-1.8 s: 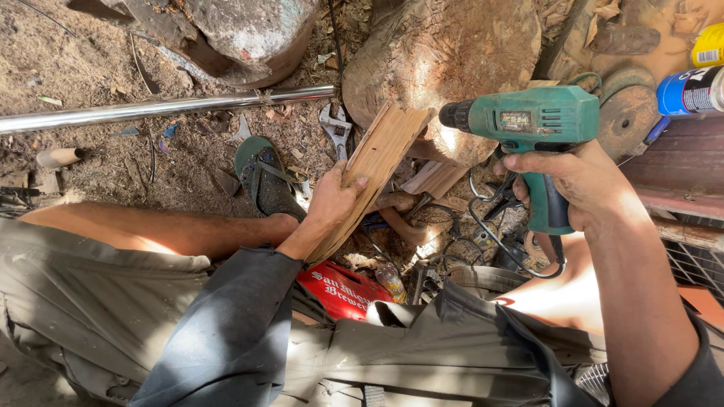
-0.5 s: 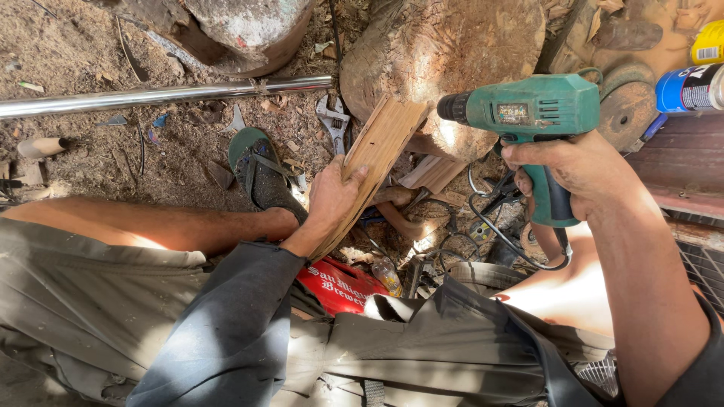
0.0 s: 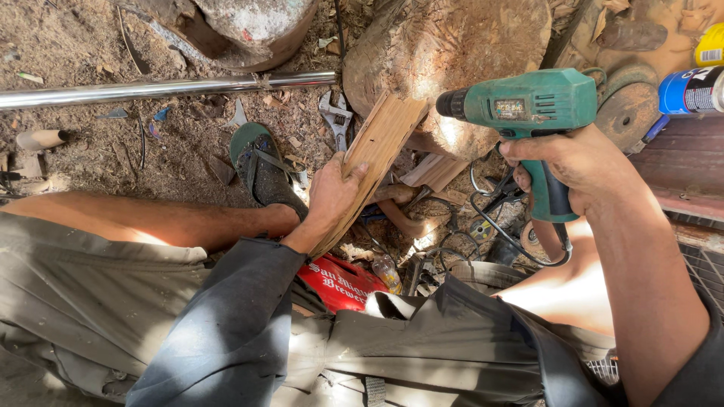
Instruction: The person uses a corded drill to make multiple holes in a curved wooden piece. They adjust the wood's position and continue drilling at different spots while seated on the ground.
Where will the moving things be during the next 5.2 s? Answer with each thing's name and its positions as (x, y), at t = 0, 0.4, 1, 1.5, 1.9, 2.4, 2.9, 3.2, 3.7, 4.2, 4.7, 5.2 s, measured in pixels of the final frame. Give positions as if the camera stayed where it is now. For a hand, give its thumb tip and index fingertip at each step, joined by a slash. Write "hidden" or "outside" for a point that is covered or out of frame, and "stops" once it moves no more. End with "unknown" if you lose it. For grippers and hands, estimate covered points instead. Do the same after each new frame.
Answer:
green corded drill: (528, 114) (522, 112) (510, 110) (513, 111) (518, 120) (524, 135) (650, 156) (609, 161) (581, 158) (544, 144) (510, 136) (502, 131)
curved wooden piece: (366, 170) (365, 169) (365, 169) (367, 173) (375, 170) (380, 169) (374, 153) (373, 151) (380, 161) (369, 180) (365, 172) (363, 172)
left hand: (365, 166)/(340, 152) (364, 166)/(340, 152) (364, 165)/(342, 154) (392, 146)/(364, 119) (394, 145)/(371, 119) (397, 147)/(374, 123) (387, 117)/(392, 160) (389, 116)/(397, 156) (393, 106)/(378, 81) (384, 112)/(366, 87) stops
right hand: (504, 149)/(508, 129) (498, 148)/(501, 129) (488, 145)/(487, 117) (492, 147)/(493, 125) (498, 158)/(499, 119) (498, 171)/(505, 142) (605, 184)/(615, 147) (570, 190)/(571, 166) (544, 189)/(547, 158) (516, 178)/(516, 146) (486, 176)/(488, 140) (478, 173)/(480, 140)

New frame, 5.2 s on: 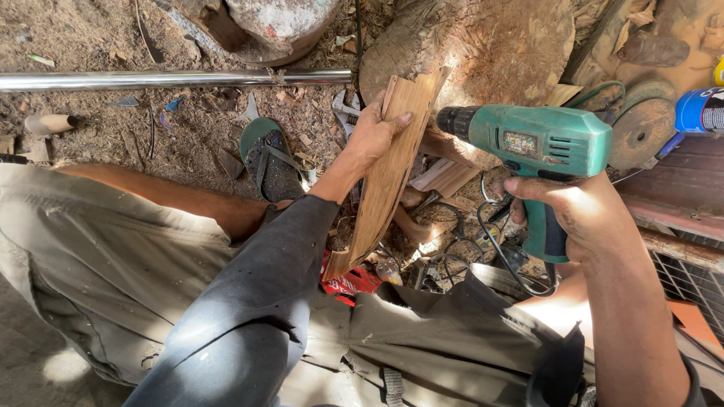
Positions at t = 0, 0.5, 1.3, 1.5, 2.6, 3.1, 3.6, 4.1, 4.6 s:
green corded drill: (539, 149) (538, 150) (529, 141) (521, 141) (513, 145) (615, 168) (569, 176) (546, 168) (537, 166)
curved wooden piece: (385, 177) (386, 177) (387, 180) (388, 180) (390, 181) (395, 188) (406, 138) stops
left hand: (411, 115)/(392, 89) (412, 116)/(389, 89) (414, 119)/(389, 92) (414, 117)/(392, 92) (415, 120)/(395, 95) (408, 105)/(392, 109) (416, 126)/(403, 106) stops
right hand: (511, 190)/(514, 156) (509, 185)/(514, 157) (503, 179)/(511, 154) (500, 179)/(503, 136) (491, 183)/(494, 142) (568, 208)/(564, 185) (540, 213)/(545, 178) (521, 205)/(524, 177) (513, 201)/(517, 170)

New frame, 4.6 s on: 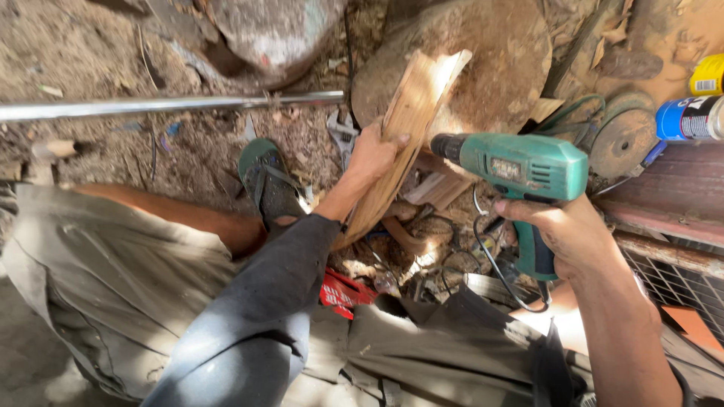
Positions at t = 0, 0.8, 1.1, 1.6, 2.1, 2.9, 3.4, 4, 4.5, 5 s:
green corded drill: (521, 174) (528, 153) (529, 154) (528, 157) (522, 158) (514, 154) (506, 152) (506, 157) (573, 162) (534, 170)
curved wooden piece: (399, 154) (402, 147) (400, 147) (400, 147) (401, 146) (402, 147) (405, 147) (404, 150) (411, 131) (416, 110)
left hand: (408, 135)/(391, 119) (412, 133)/(391, 118) (411, 131)/(394, 118) (411, 132)/(393, 117) (411, 133)/(392, 117) (410, 134)/(390, 117) (411, 136)/(393, 118) (408, 138)/(385, 117) (416, 141)/(404, 126) (414, 130)/(405, 120)
right hand: (500, 208)/(504, 179) (509, 188)/(511, 150) (508, 191)/(510, 151) (507, 193)/(510, 161) (501, 193)/(502, 159) (494, 192)/(493, 164) (490, 191)/(486, 157) (489, 193)/(487, 162) (543, 205)/(548, 172) (511, 206)/(517, 175)

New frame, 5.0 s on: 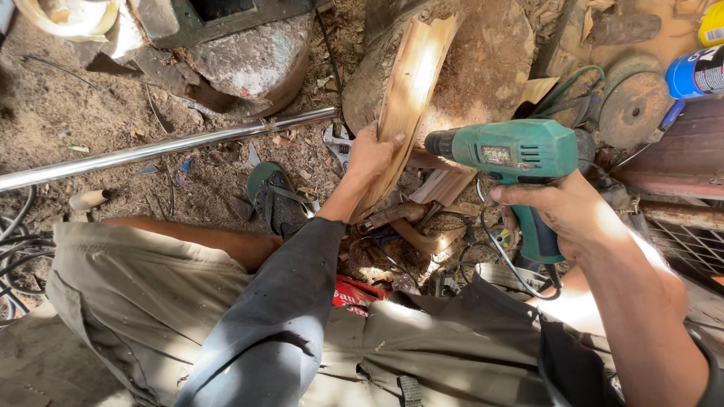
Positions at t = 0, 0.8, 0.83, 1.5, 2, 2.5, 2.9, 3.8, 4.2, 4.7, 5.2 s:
green corded drill: (514, 158) (504, 159) (503, 159) (491, 158) (483, 157) (476, 157) (521, 155) (515, 152) (507, 152) (499, 155) (494, 155)
curved wooden piece: (402, 116) (403, 115) (403, 115) (403, 117) (403, 115) (404, 115) (406, 96) (424, 72) stops
right hand: (497, 196)/(499, 165) (486, 196)/(489, 166) (485, 196)/(489, 166) (472, 193)/(474, 168) (467, 192)/(468, 158) (461, 191)/(464, 158) (497, 198)/(502, 164) (495, 194)/(502, 163) (488, 192)/(493, 160) (481, 195)/(484, 164) (476, 193)/(478, 163)

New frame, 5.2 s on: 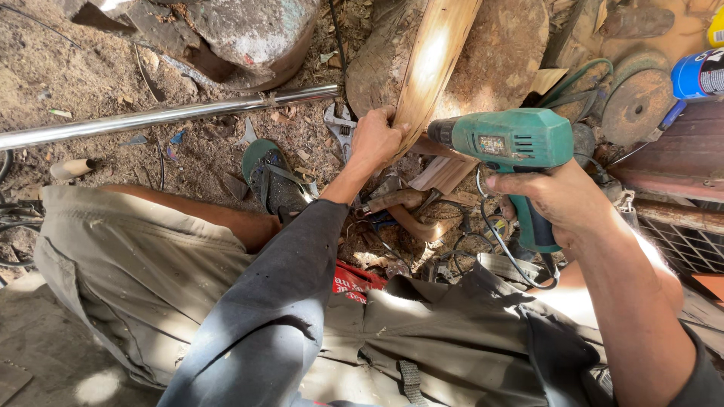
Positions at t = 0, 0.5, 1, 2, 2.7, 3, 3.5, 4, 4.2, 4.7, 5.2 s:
green corded drill: (509, 146) (508, 148) (503, 146) (573, 146) (526, 152) (521, 150) stops
curved wooden piece: (432, 58) (432, 56) (432, 55) (435, 55) (441, 47) stops
right hand: (488, 184)/(491, 154) (487, 184)/(489, 161) (482, 182)/(485, 155) (543, 191)/(544, 163) (505, 190)/(509, 161) (503, 189)/(504, 163) stops

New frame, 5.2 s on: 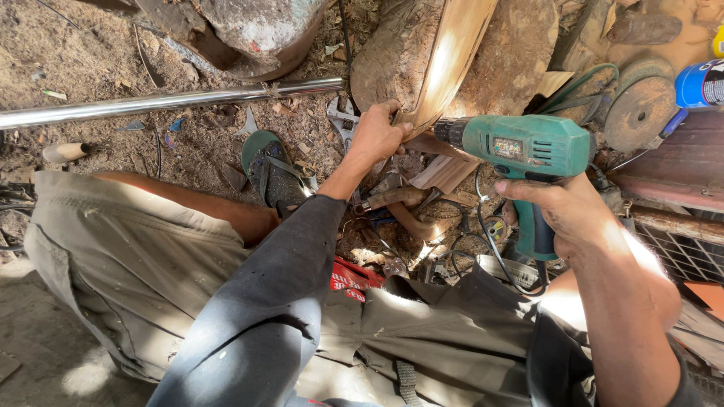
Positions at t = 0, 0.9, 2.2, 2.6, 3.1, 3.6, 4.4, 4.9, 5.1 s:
green corded drill: (525, 153) (524, 151) (492, 146) (505, 148) (534, 136) (511, 145) (511, 145) (509, 146) (505, 147)
curved wooden piece: (454, 45) (452, 46) (449, 42) (471, 42) (466, 40) (470, 47) stops
left hand: (410, 125)/(401, 107) (410, 125)/(401, 109) (403, 125)/(393, 105) (406, 133)/(401, 116) (393, 127)/(393, 128) (402, 128)/(401, 120) stops
right hand: (503, 189)/(506, 163) (501, 187)/(503, 162) (475, 179)/(479, 143) (488, 186)/(491, 151) (507, 179)/(513, 143) (493, 186)/(494, 156) (491, 186)/(494, 155) (489, 185)/(490, 158) (484, 185)/(486, 160)

